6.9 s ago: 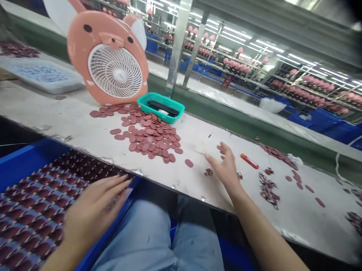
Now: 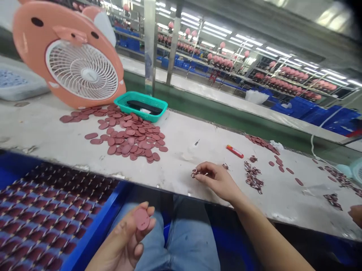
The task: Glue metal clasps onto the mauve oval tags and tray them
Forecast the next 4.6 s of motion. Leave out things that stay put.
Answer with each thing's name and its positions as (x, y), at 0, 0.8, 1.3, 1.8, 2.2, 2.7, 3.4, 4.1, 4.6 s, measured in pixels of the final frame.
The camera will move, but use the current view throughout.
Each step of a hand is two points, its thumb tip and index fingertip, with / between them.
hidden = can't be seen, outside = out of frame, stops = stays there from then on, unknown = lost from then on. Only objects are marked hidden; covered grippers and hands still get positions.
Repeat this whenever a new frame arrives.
mauve oval tag: (141, 219) (151, 234) (152, 238) (151, 237) (147, 236) (142, 249) (135, 254) (130, 253) (138, 205)
metal clasp with mauve strap: (194, 174) (158, 227) (158, 234) (156, 240) (154, 238) (149, 241) (141, 253) (135, 253) (133, 217)
left hand: (144, 214)/(143, 207) (148, 227)/(160, 228) (150, 225)/(161, 230) (153, 225)/(159, 227) (150, 224)/(155, 226) (140, 234)/(150, 232) (136, 242)/(145, 236) (132, 239)/(141, 235) (126, 232)/(126, 227)
right hand: (195, 177)/(192, 175) (161, 238)/(153, 233) (162, 243)/(153, 242) (160, 244)/(154, 247) (158, 242)/(149, 247) (155, 267)/(139, 230) (144, 260)/(130, 261) (139, 257)/(129, 267) (146, 218)/(138, 215)

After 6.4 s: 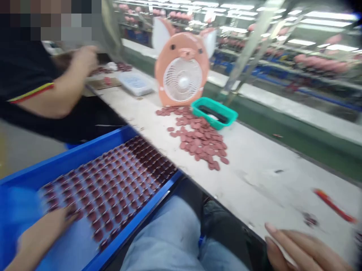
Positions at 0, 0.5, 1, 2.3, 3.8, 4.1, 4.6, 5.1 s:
translucent glue bottle: (261, 178) (261, 178) (261, 178) (239, 231) outside outside outside outside
mauve oval tag: hidden hidden hidden (217, 243) (213, 228) (212, 227) stops
metal clasp with mauve strap: hidden (290, 138) (274, 149) (265, 189) stops

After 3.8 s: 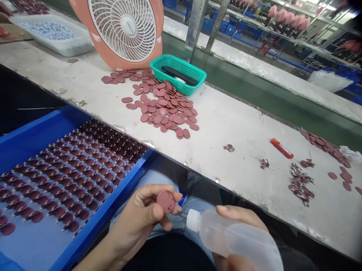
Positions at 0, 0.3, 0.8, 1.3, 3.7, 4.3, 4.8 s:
translucent glue bottle: (235, 237) (236, 237) (237, 237) (239, 236) (220, 127) stops
mauve oval tag: (166, 201) (164, 201) (163, 201) (162, 201) hidden (167, 223) (169, 223)
metal clasp with mauve strap: hidden hidden hidden hidden (237, 142) (179, 214) (178, 218)

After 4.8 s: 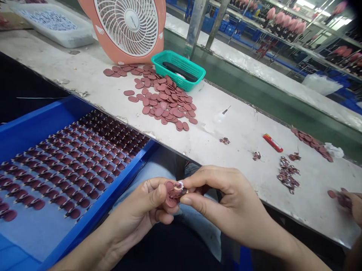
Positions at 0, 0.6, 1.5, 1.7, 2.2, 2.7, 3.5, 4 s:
mauve oval tag: (171, 194) (171, 195) (180, 189) (182, 191) (178, 194) (176, 205) (169, 191) (153, 161)
metal clasp with mauve strap: (179, 188) (179, 194) (182, 195) (185, 195) (183, 195) (184, 225) (175, 199) (148, 170)
left hand: (169, 183)/(175, 195) (171, 183)/(176, 197) (183, 184)/(180, 191) (184, 183)/(184, 191) (179, 185)/(181, 193) (177, 209)/(181, 197) (170, 182)/(177, 186) (155, 174)/(147, 177)
right hand: (181, 202)/(175, 195) (183, 200)/(176, 198) (189, 201)/(186, 199) (191, 200)/(186, 196) (186, 217)/(180, 182) (191, 223)/(182, 217) (179, 201)/(173, 195) (156, 174)/(151, 168)

